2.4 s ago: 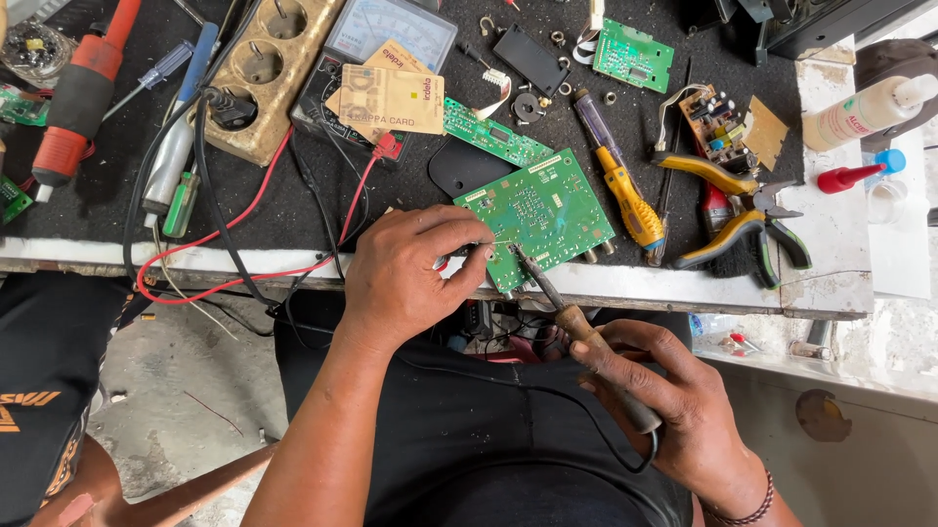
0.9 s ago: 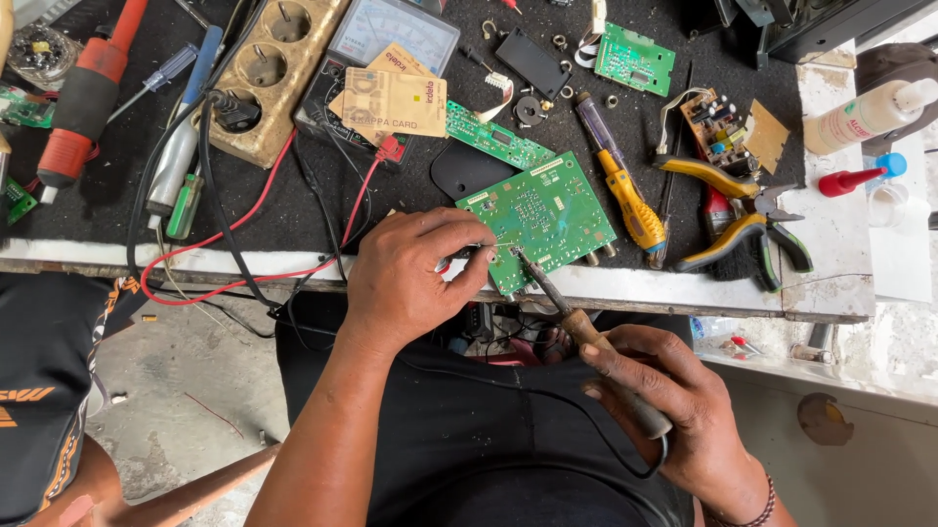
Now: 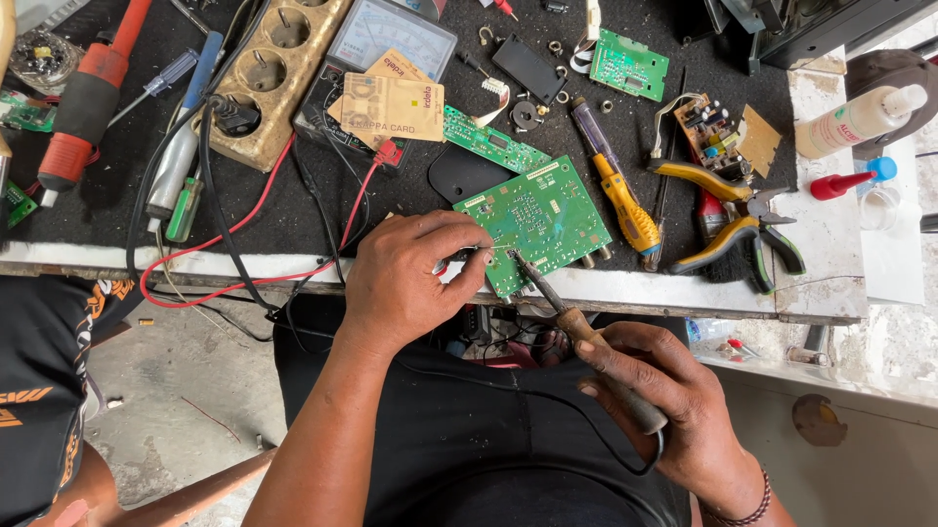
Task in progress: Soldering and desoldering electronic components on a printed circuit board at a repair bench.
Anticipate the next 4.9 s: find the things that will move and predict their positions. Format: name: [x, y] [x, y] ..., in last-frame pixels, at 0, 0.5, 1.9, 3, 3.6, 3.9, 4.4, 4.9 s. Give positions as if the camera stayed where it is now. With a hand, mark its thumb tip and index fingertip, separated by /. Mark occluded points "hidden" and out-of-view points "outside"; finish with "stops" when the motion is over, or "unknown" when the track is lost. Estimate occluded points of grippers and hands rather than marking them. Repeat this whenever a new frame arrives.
wooden-handled soldering iron: [585, 340] [587, 339] [574, 347] [563, 352] [565, 352] [575, 357] [567, 351] [639, 335]
right hand: [592, 383]/[585, 348] [593, 385]/[587, 347] [573, 395]/[573, 352] [549, 405]/[569, 353] [553, 406]/[573, 352] [562, 410]/[584, 357] [558, 401]/[578, 348] [687, 369]/[657, 322]

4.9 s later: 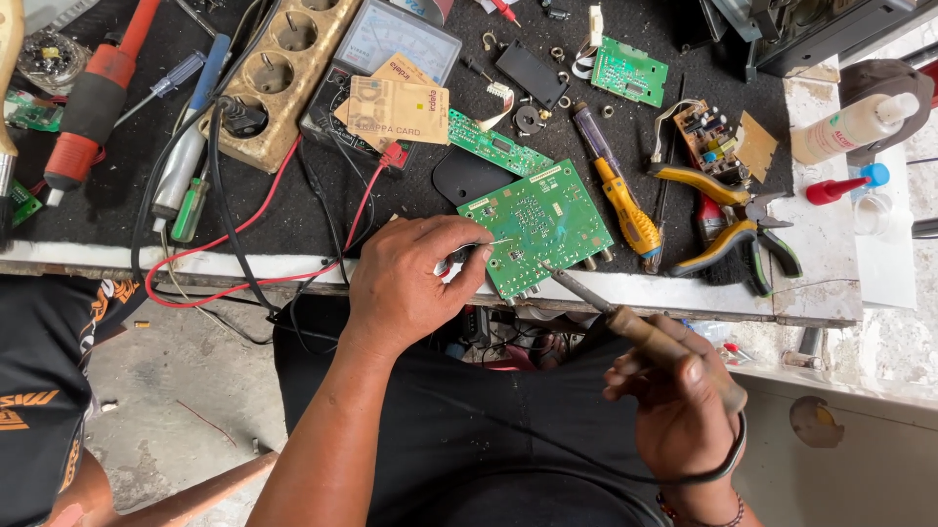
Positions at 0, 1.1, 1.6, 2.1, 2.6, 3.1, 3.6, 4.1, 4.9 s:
wooden-handled soldering iron: [640, 335] [602, 330] stops
right hand: [688, 369]/[657, 322] [633, 376]/[625, 325] [629, 371]/[621, 322] [625, 372]/[618, 323] [629, 371]/[621, 322] stops

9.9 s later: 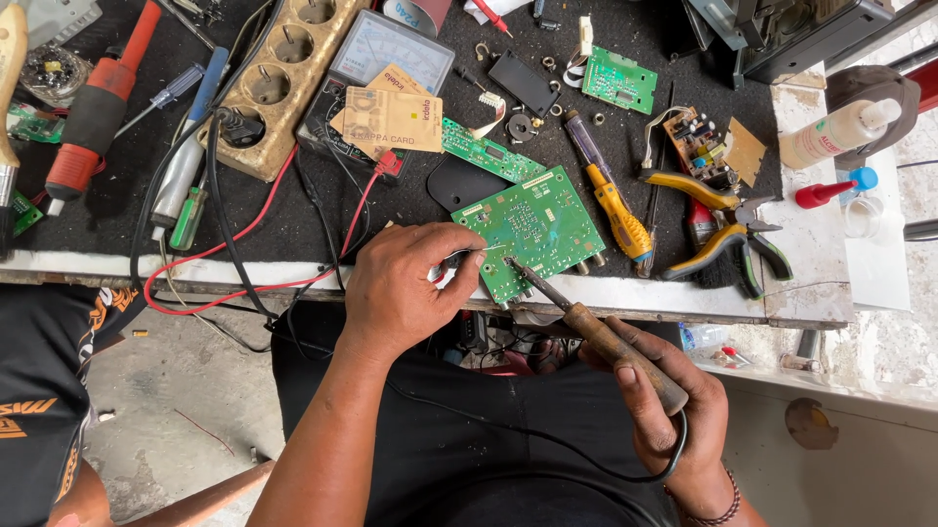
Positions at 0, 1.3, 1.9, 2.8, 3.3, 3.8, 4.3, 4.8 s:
wooden-handled soldering iron: [595, 331] [611, 333] [567, 358] [418, 191] [441, 169] [469, 161] [541, 283] [594, 305]
blue and red spool of solder wire: [435, 274] [426, 229] stops
left hand: [474, 251]/[477, 249] [470, 289]/[477, 271] [564, 376]/[576, 355] [410, 202]/[403, 162] [435, 169]/[431, 131] [475, 163]/[462, 144] [530, 264]/[542, 242] [589, 326]/[626, 300]
right hand: [622, 366]/[612, 324] [629, 386]/[634, 329] [587, 447]/[584, 386] [682, 250]/[676, 234] [707, 282]/[710, 271] [692, 299]/[692, 289] [688, 197]/[688, 182] [617, 400]/[615, 295]

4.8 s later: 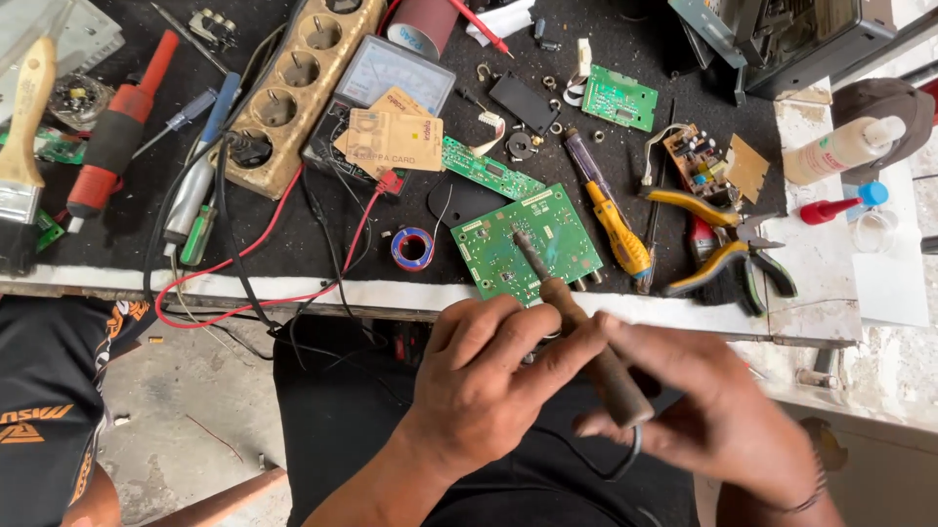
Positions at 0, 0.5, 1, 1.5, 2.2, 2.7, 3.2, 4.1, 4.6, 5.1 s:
wooden-handled soldering iron: [579, 328] [755, 312] [736, 323] [654, 352] [597, 343] [589, 348] stops
clear purple tester screwdriver: [589, 165] [608, 187] [622, 202] [477, 254] [458, 288] [446, 329] [480, 363] stops
left hand: [572, 349]/[608, 324] [575, 171]/[597, 170] [602, 170]/[603, 162] [459, 283]/[478, 272] [451, 332]/[458, 306] [460, 355]/[456, 325] [494, 389]/[498, 362] [497, 376]/[488, 351] stops
right hand: [604, 422]/[600, 318] [707, 382]/[754, 369] [716, 384]/[742, 339] [687, 387]/[680, 347] [607, 377]/[618, 350] [597, 389]/[605, 355] stops

